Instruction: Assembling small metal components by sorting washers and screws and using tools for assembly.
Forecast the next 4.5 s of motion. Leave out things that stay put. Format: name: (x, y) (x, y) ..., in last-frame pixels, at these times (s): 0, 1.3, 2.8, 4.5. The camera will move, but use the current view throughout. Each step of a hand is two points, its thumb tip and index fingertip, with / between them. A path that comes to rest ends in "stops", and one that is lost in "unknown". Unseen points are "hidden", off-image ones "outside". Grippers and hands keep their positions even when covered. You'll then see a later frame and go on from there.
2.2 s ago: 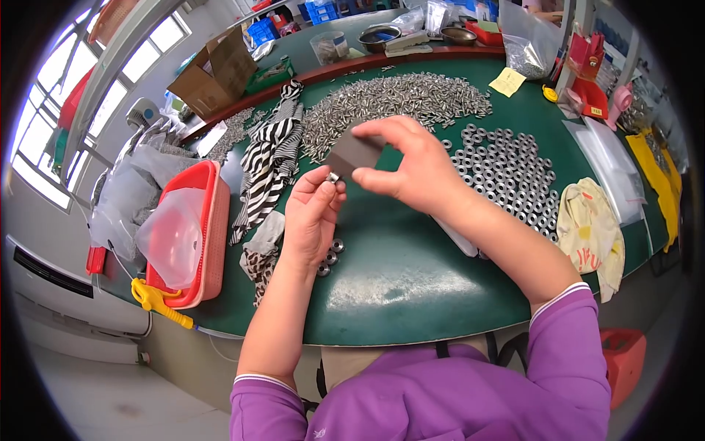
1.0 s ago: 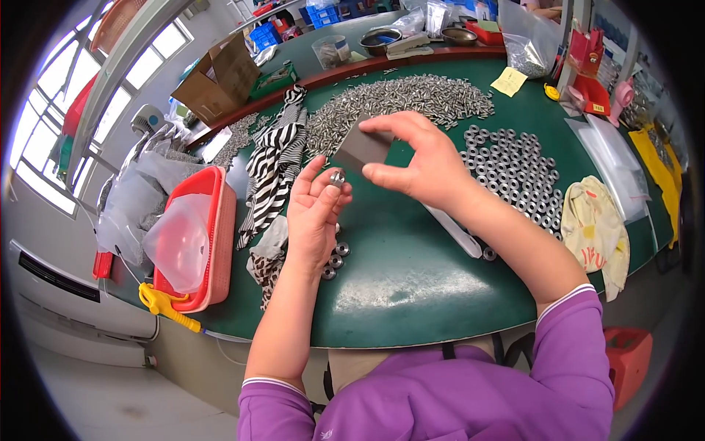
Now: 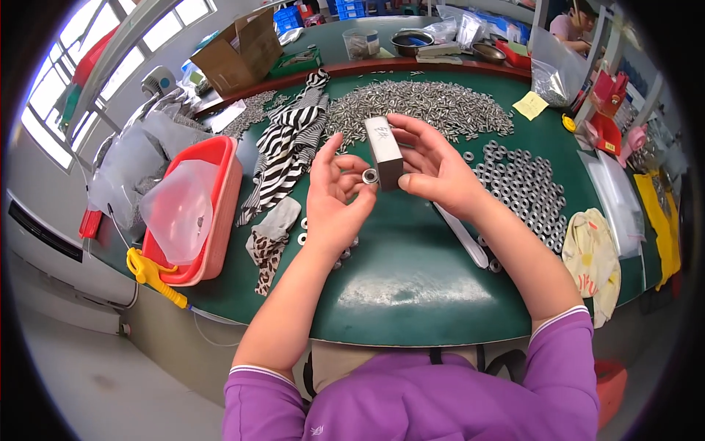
small metal ring: (370, 175) (356, 175) (359, 169) (369, 174)
gray sanding block: (384, 152) (388, 151) (386, 137) (387, 149)
left hand: (369, 188)/(333, 136) (359, 184)/(315, 126) (360, 174)/(323, 134) (367, 183)/(327, 133)
right hand: (401, 184)/(389, 118) (402, 179)/(393, 119) (400, 164)/(397, 97) (405, 180)/(391, 114)

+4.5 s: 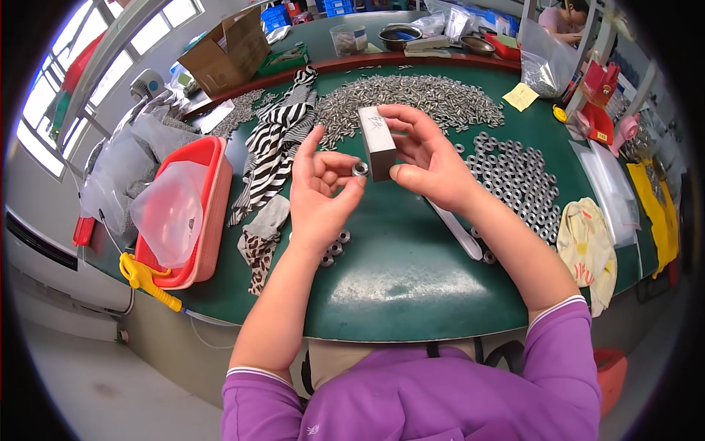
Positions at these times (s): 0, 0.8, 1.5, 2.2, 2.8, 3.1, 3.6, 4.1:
small metal ring: (360, 169) (353, 168) (346, 168) (343, 168) (339, 169) (338, 164) (340, 155) (361, 168)
gray sanding block: (378, 143) (363, 162) (388, 130) (374, 152) (397, 138) (394, 176) (389, 190) (389, 190)
white utility knife: (454, 226) (454, 226) (454, 226) (454, 226) (454, 226) (454, 226) (454, 226) (456, 173)
left hand: (359, 178)/(317, 129) (354, 180)/(315, 128) (334, 165)/(350, 150) (331, 164)/(341, 150) (319, 160)/(340, 159) (316, 157)/(340, 155) (330, 159)/(335, 141) (350, 168)/(358, 152)
right hand: (397, 174)/(381, 108) (388, 190)/(367, 125) (401, 151)/(398, 99) (388, 183)/(368, 126) (408, 159)/(392, 111) (404, 195)/(384, 151) (428, 197)/(433, 171) (458, 191)/(455, 167)

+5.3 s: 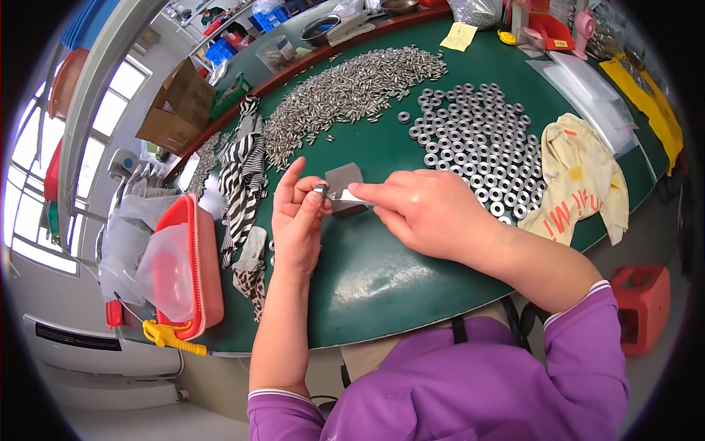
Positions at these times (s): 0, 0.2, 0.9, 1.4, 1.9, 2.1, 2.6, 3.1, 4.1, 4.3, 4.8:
left hand: (315, 191)/(302, 159) (319, 192)/(306, 162) (319, 189)/(310, 164) (308, 188)/(317, 173) (311, 194)/(314, 174) (311, 193)/(315, 174) (318, 190)/(323, 177) (319, 189)/(322, 175) (308, 184)/(326, 183) stops

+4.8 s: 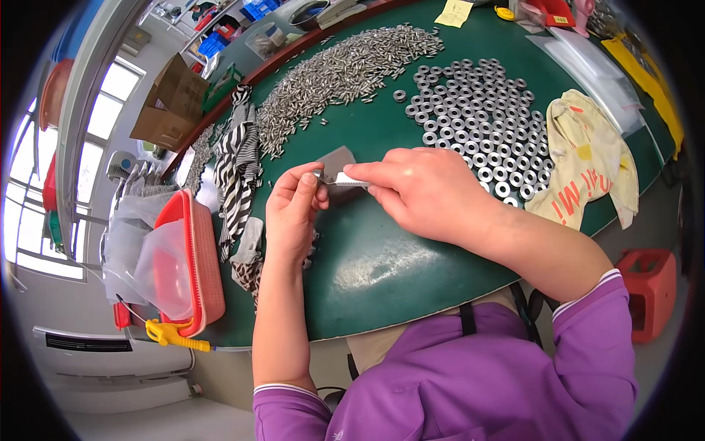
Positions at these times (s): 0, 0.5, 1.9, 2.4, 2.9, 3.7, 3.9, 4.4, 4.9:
left hand: (308, 171)/(322, 165) (302, 173)/(311, 160) (318, 180)/(295, 148) (318, 179)/(281, 143) (316, 174)/(301, 151) (311, 177)/(289, 147) (305, 177)/(301, 154) (312, 183)/(299, 152) (316, 183)/(289, 148)

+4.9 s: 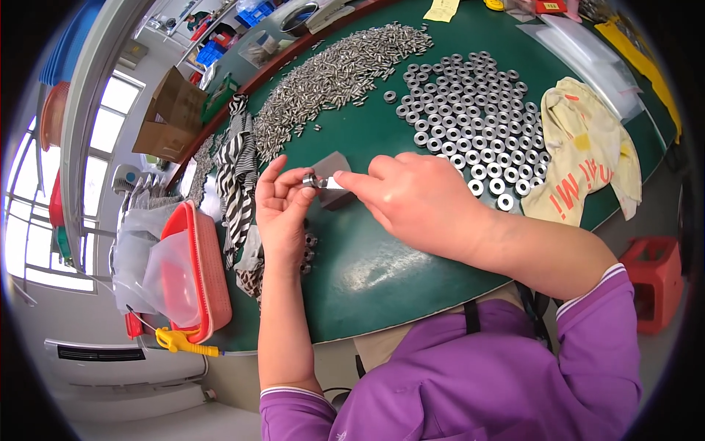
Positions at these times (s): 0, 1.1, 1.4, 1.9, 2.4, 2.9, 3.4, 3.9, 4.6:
left hand: (311, 189)/(284, 157) (304, 185)/(281, 157) (308, 187)/(283, 156) (302, 183)/(291, 158) (298, 187)/(302, 165) (305, 189)/(302, 172) (307, 190)/(305, 173) (307, 185)/(315, 176) (305, 188)/(309, 172)

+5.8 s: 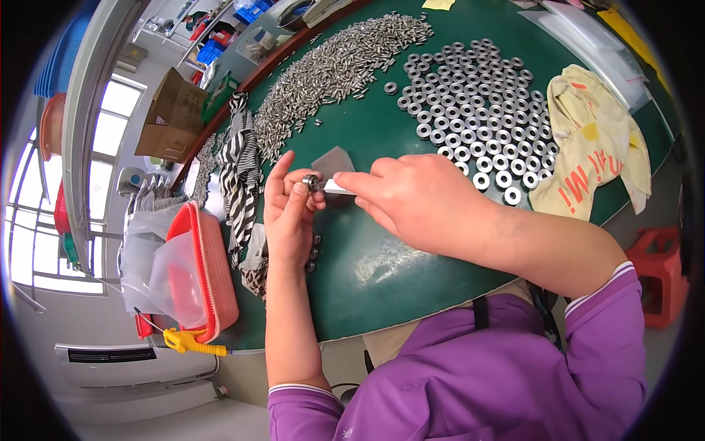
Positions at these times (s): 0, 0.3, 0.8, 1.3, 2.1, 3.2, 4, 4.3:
right hand: (369, 200)/(349, 181) (374, 201)/(350, 179) (378, 204)/(349, 177) (375, 200)/(352, 180) (381, 194)/(367, 174) (378, 196)/(361, 182) (371, 197)/(359, 179) (374, 197)/(353, 178)

